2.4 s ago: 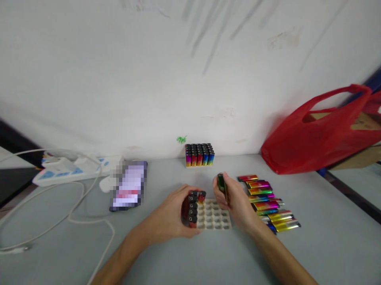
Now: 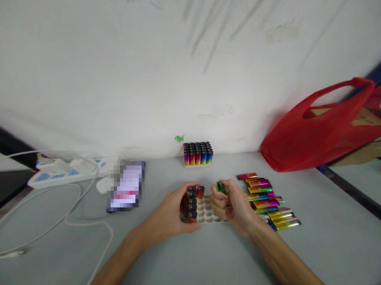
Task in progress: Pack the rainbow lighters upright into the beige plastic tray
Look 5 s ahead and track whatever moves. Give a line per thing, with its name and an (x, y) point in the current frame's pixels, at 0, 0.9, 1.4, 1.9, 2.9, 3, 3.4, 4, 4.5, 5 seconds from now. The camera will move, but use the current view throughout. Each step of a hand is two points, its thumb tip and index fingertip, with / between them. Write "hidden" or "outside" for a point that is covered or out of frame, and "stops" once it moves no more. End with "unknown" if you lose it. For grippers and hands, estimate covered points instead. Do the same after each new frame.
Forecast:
green and gold lighter: (221, 188) (209, 198) (204, 198) stops
red and gold lighter: (247, 176) (247, 176) (247, 176) (247, 176) (218, 179) (218, 179) (218, 181) (218, 179) (220, 174) (224, 185)
right hand: (217, 181)/(225, 199) (203, 188)/(203, 194) (199, 198)/(197, 195) (205, 187)/(201, 185) (227, 188)/(209, 178) (226, 188)/(208, 181) (220, 183)/(211, 180) (225, 184)/(216, 178) (225, 183)/(214, 168) (222, 171)/(223, 195)

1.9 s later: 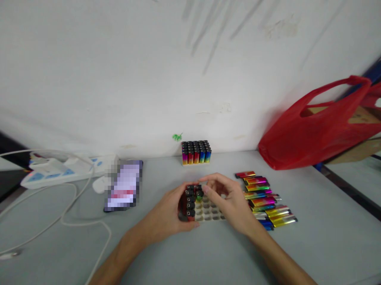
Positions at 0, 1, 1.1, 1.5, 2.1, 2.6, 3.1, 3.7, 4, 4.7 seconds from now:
red and gold lighter: (245, 174) (216, 178) (216, 178) (216, 180) (216, 177) (218, 173) (222, 183) (217, 189) stops
right hand: (203, 185)/(199, 183) (225, 186)/(208, 177) (224, 186)/(206, 180) (218, 181)/(209, 178) (223, 182)/(214, 176) (223, 181)/(212, 167) (219, 169)/(221, 193) (213, 176)/(221, 199) stops

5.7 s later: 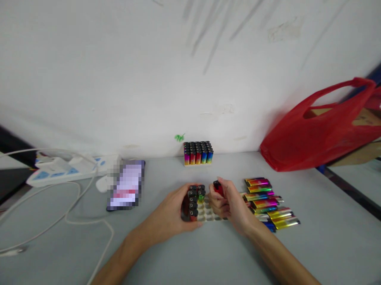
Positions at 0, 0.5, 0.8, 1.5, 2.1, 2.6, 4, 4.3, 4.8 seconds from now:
red and gold lighter: (218, 188) (218, 189) (219, 194) (220, 199) (215, 196) (202, 202) stops
right hand: (214, 179)/(220, 198) (214, 179)/(219, 199) (216, 184)/(221, 202) (219, 190)/(224, 208) (212, 184)/(201, 190) (198, 196)/(190, 192) (197, 205)/(203, 200) (204, 192)/(205, 191) (232, 177)/(245, 171)

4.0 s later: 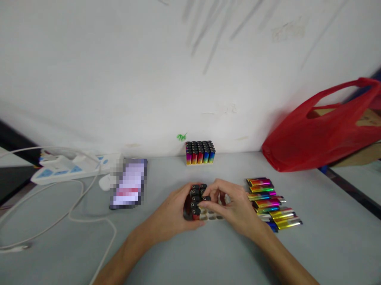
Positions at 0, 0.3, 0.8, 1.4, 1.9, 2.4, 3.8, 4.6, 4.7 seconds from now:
beige plastic tray: (210, 213) (210, 210) stops
silver and gold lighter: hidden hidden hidden (240, 196) (238, 192) (233, 189) (225, 172) (228, 182) (229, 183)
blue and gold lighter: hidden hidden hidden hidden (251, 173) (244, 167) stops
bunch of rainbow lighters: (270, 203) (270, 203) (270, 203) (261, 203) (258, 199) (253, 194) (261, 192) stops
right hand: (199, 204)/(205, 199) (206, 191)/(207, 190) (234, 177)/(247, 171) (243, 193)/(252, 176) (241, 196)/(244, 175) (236, 193)/(235, 173) (224, 171)/(219, 165) (229, 171)/(231, 195) (229, 172)/(233, 196)

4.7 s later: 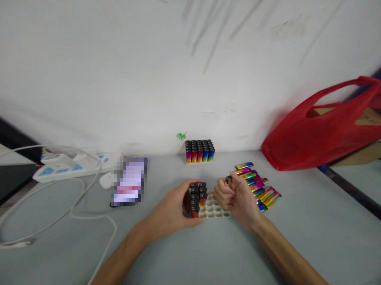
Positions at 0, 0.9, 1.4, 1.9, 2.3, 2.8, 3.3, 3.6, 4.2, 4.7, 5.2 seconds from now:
silver and gold lighter: (229, 182) (225, 185) (225, 185) (223, 185) (219, 191) (212, 200) (204, 205) stops
blue and gold lighter: (244, 165) (244, 165) (244, 165) (244, 165) (244, 165) (244, 165) (244, 165) (244, 165) (242, 163) (218, 178) (216, 186)
right hand: (228, 171)/(232, 194) (224, 174)/(229, 196) (224, 175)/(227, 196) (221, 177)/(226, 196) (217, 176)/(212, 189) (211, 194)/(208, 194) (201, 206)/(201, 203) (212, 186)/(209, 189) (228, 175)/(232, 164) (213, 185)/(214, 192) (215, 185)/(209, 181)

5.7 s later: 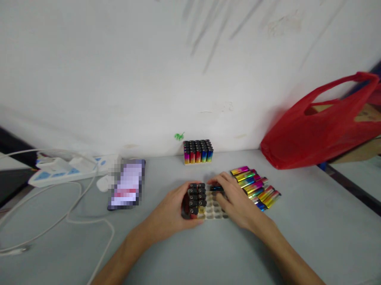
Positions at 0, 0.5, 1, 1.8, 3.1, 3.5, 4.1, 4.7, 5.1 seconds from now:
blue and gold lighter: (217, 188) (219, 191) (222, 179) (228, 183) (223, 189) (223, 188) (224, 186) (216, 201) (204, 210)
right hand: (217, 192)/(208, 187) (218, 193)/(206, 190) (219, 175)/(215, 167) (226, 171)/(229, 196) (218, 175)/(225, 199) unknown

